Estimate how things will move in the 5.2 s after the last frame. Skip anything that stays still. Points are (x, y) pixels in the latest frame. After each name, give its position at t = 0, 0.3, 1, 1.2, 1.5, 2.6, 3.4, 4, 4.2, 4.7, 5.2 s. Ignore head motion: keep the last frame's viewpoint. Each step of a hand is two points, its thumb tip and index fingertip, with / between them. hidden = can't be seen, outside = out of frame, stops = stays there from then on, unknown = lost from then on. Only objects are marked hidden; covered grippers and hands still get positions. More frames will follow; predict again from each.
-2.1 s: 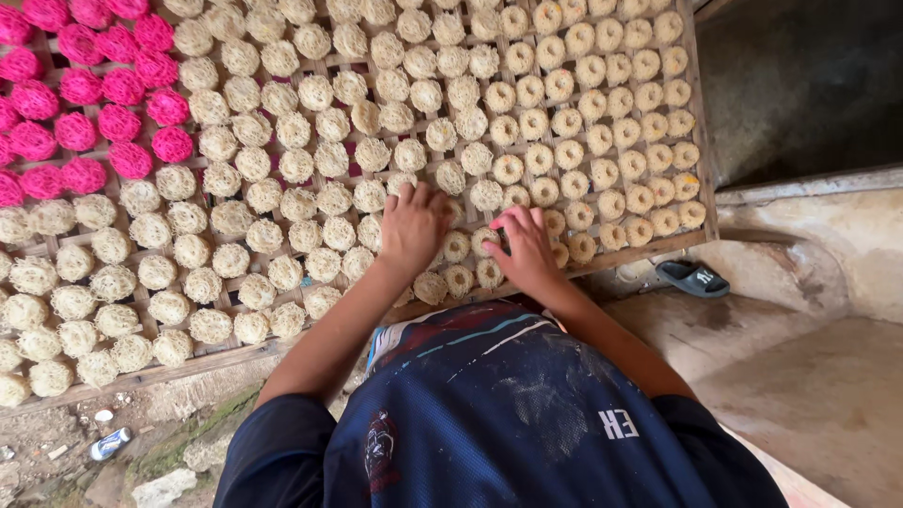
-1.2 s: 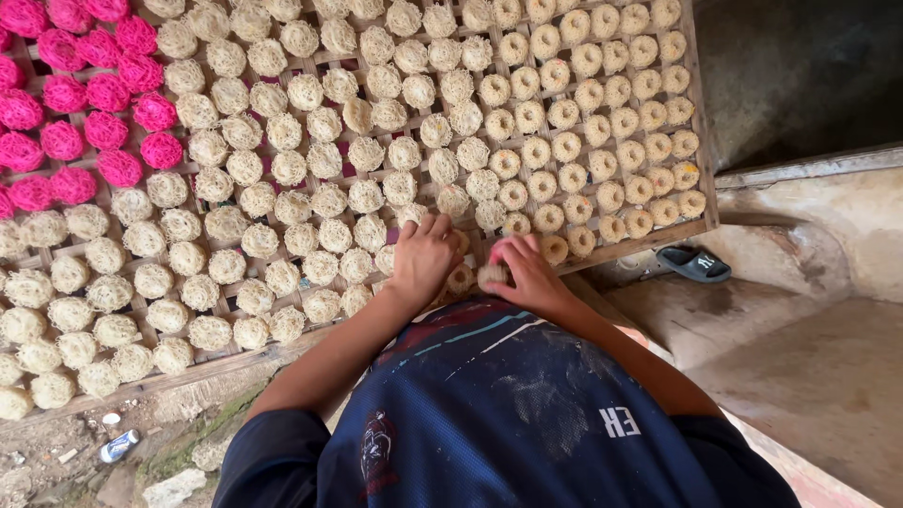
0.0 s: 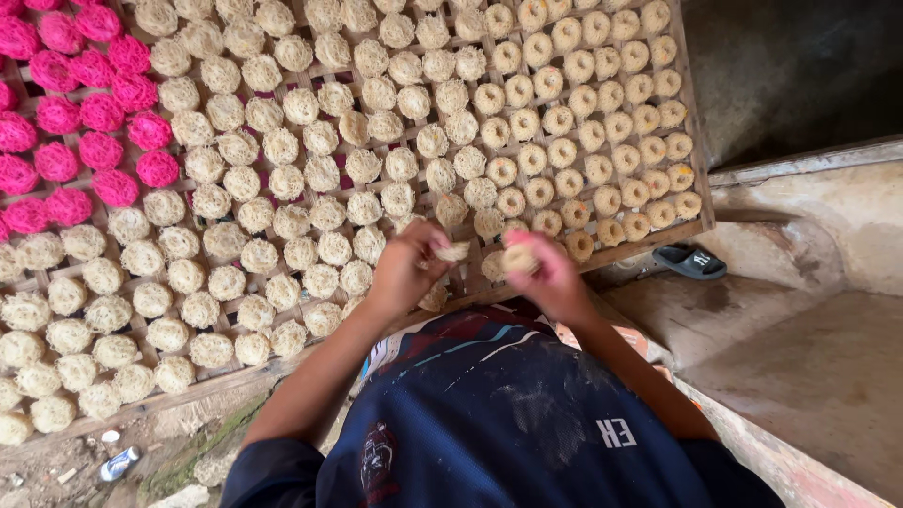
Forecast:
round cream cracker: (453, 253) (471, 281) hidden hidden hidden hidden hidden hidden hidden hidden hidden
left hand: (449, 261)/(446, 247) (445, 266)/(457, 247) (498, 100)/(462, 48) (482, 75)/(444, 30) (484, 45)/(451, 8) outside outside outside outside outside outside
right hand: (508, 273)/(504, 238) (480, 304)/(466, 271) (608, 123)/(604, 112) (583, 48)/(576, 40) outside outside outside outside outside outside outside

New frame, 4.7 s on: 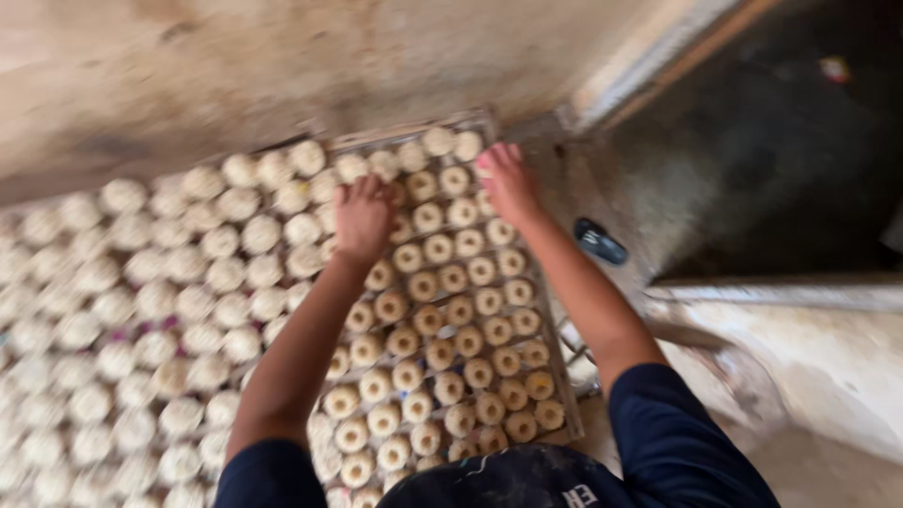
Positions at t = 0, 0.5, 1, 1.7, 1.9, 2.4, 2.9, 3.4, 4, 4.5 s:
round cream cracker: (487, 167) hidden hidden (462, 180) stops
left hand: (389, 227)/(387, 198) (386, 190)/(389, 186) (403, 210)/(385, 186) (371, 244)/(373, 243) (381, 258)/(375, 251) (382, 250)/(363, 238) (359, 241)/(357, 229) (370, 207)/(351, 207) (404, 231)/(376, 190) (314, 307)/(308, 289)
right hand: (483, 181)/(483, 167) (448, 175)/(451, 152) (447, 183)/(446, 166) (403, 228)/(413, 216) (398, 234)/(407, 221) (432, 223)/(449, 214) (458, 208)/(471, 203) (450, 228)/(464, 215) (478, 206)/(488, 190) (459, 230)/(454, 222)

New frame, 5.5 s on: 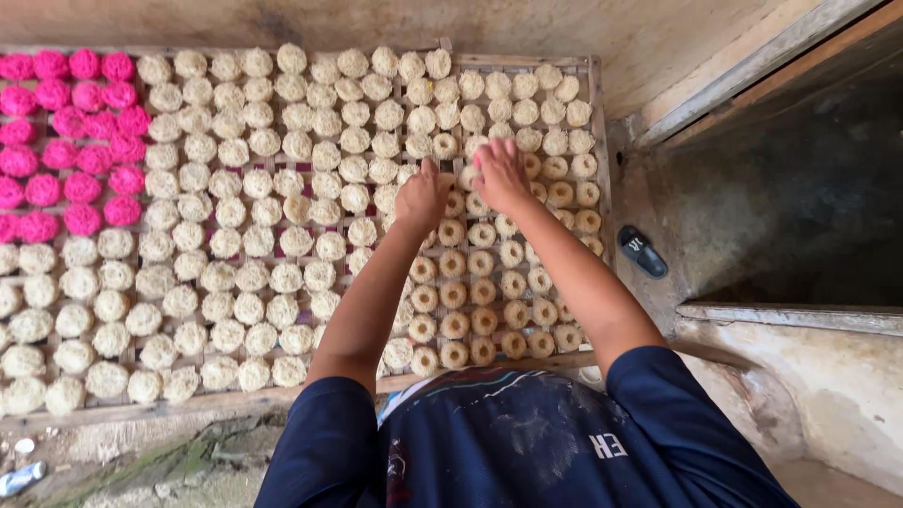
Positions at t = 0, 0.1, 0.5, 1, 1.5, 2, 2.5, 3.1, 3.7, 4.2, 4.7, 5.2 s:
left hand: (446, 188)/(432, 175) (443, 181)/(433, 175) (439, 163)/(441, 155) (439, 150)/(439, 154) (443, 151)/(436, 152) (441, 148)/(427, 149) (427, 134)/(424, 131) (536, 183)/(557, 165) (520, 207)/(524, 202) (531, 204)/(520, 194) (514, 202)/(520, 188) (442, 212)/(431, 204)
right hand: (480, 180)/(482, 165) (471, 190)/(476, 174) (488, 198)/(491, 194) (518, 182)/(539, 171) (547, 169)/(561, 163) (553, 182)/(557, 178) (566, 171)/(581, 158) (589, 196)/(595, 186) (581, 205)/(581, 196) (563, 198)/(564, 197) (558, 201)/(559, 186) (498, 206)/(511, 201)

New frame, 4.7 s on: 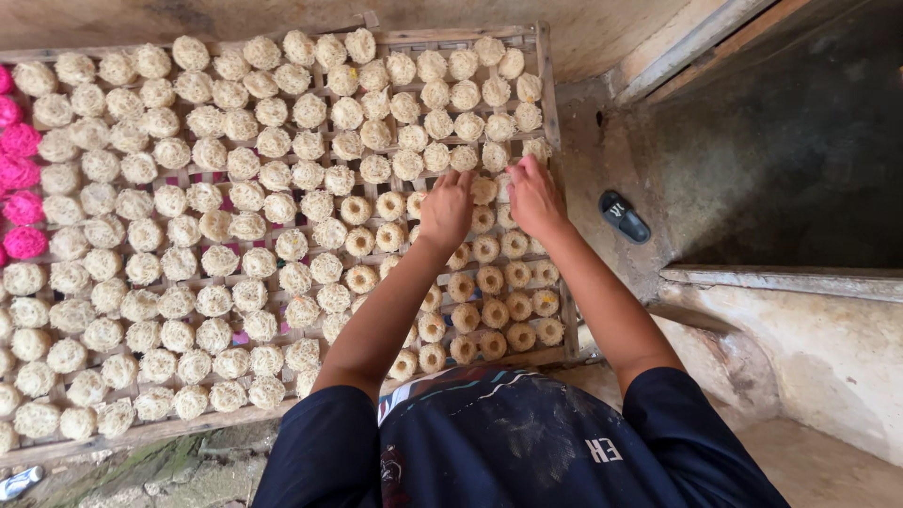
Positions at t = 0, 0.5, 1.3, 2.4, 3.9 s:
left hand: (464, 194)/(469, 178) (390, 207)/(379, 199) (362, 253)/(347, 236) (361, 244)/(359, 222) (376, 303)/(378, 277)
right hand: (512, 189)/(512, 172) (449, 197)/(463, 191) (449, 218)/(460, 211) (422, 246)/(420, 229) (390, 224)/(406, 219)

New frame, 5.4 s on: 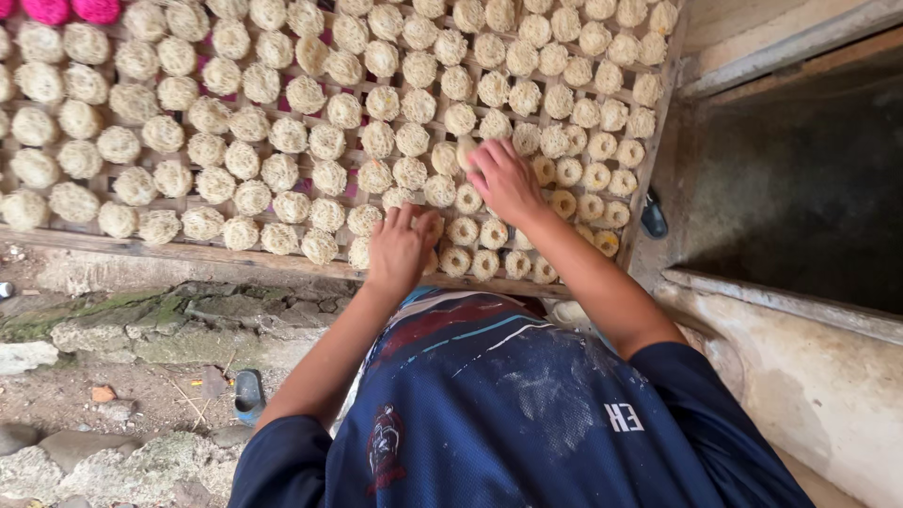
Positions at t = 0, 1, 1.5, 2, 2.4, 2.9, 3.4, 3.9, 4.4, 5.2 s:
left hand: (431, 235)/(430, 213) (455, 243)/(459, 223) (453, 244)/(447, 224) (440, 206)/(442, 199) (499, 186)/(508, 160) (499, 178)/(496, 168) (518, 179)/(500, 136) (563, 152)/(571, 123) (583, 121)/(566, 118) (561, 116)/(565, 101)
right hand: (470, 176)/(477, 159) (492, 215)/(510, 192) (484, 212)/(492, 207) (493, 237)/(489, 237) (586, 139)/(591, 134) (585, 146)/(599, 123) (618, 136)/(627, 130) (621, 146)/(633, 135) (611, 166)/(636, 147) (613, 170)/(631, 161)

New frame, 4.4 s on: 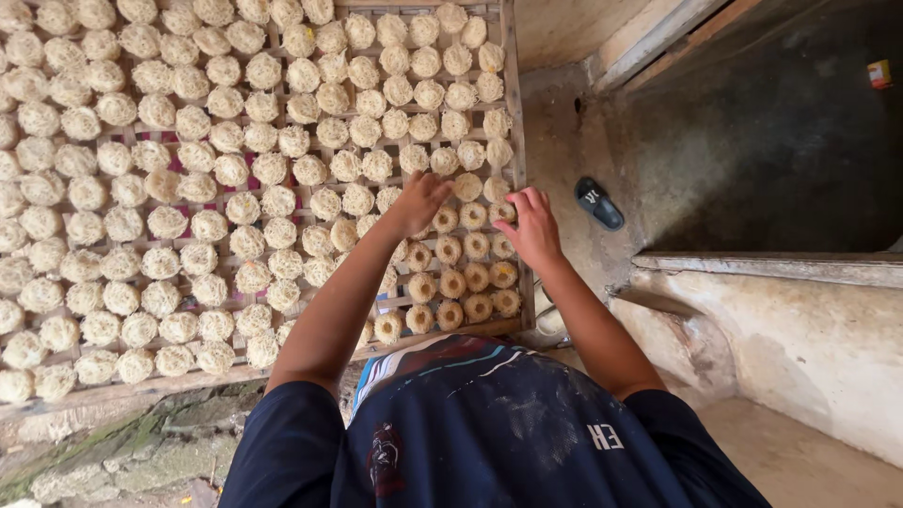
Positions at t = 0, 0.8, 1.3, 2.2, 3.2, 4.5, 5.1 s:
left hand: (452, 191)/(440, 189) (428, 194)/(428, 179) (424, 242)/(418, 230) (420, 216)/(413, 202) (408, 262)/(419, 251) (425, 252)/(436, 234) (475, 263)/(505, 247)
right hand: (494, 224)/(510, 201) (500, 224)/(515, 212) (479, 222)/(484, 209) (471, 225)/(479, 215) (442, 255)/(460, 245) (518, 255)/(526, 249) (531, 255)/(537, 253)

